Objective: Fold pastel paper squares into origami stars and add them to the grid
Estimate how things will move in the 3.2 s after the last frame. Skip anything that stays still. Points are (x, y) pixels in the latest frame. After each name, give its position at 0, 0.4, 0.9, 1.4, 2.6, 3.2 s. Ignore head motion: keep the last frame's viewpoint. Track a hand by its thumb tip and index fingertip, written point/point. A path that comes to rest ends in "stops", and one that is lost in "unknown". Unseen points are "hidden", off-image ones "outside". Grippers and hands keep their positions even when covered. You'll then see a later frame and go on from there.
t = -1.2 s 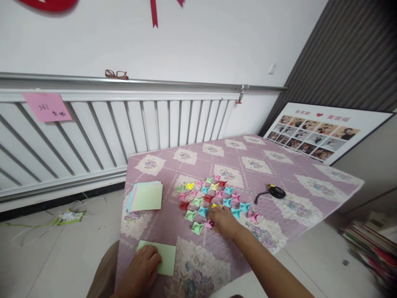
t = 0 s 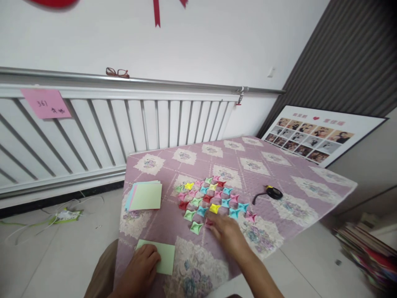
light green folded paper sheet: (156, 257) (155, 253) (153, 255) (153, 255) (153, 249) (147, 275)
left hand: (155, 262)/(159, 264) (155, 261)/(158, 263) (141, 266)/(147, 267) (130, 280)/(140, 268) (128, 265)/(136, 261) outside/(138, 295)
right hand: (212, 227)/(207, 221) (163, 280)/(157, 274) (165, 289)/(159, 278) (134, 288)/(132, 271) (147, 263)/(145, 264) (158, 285)/(150, 287)

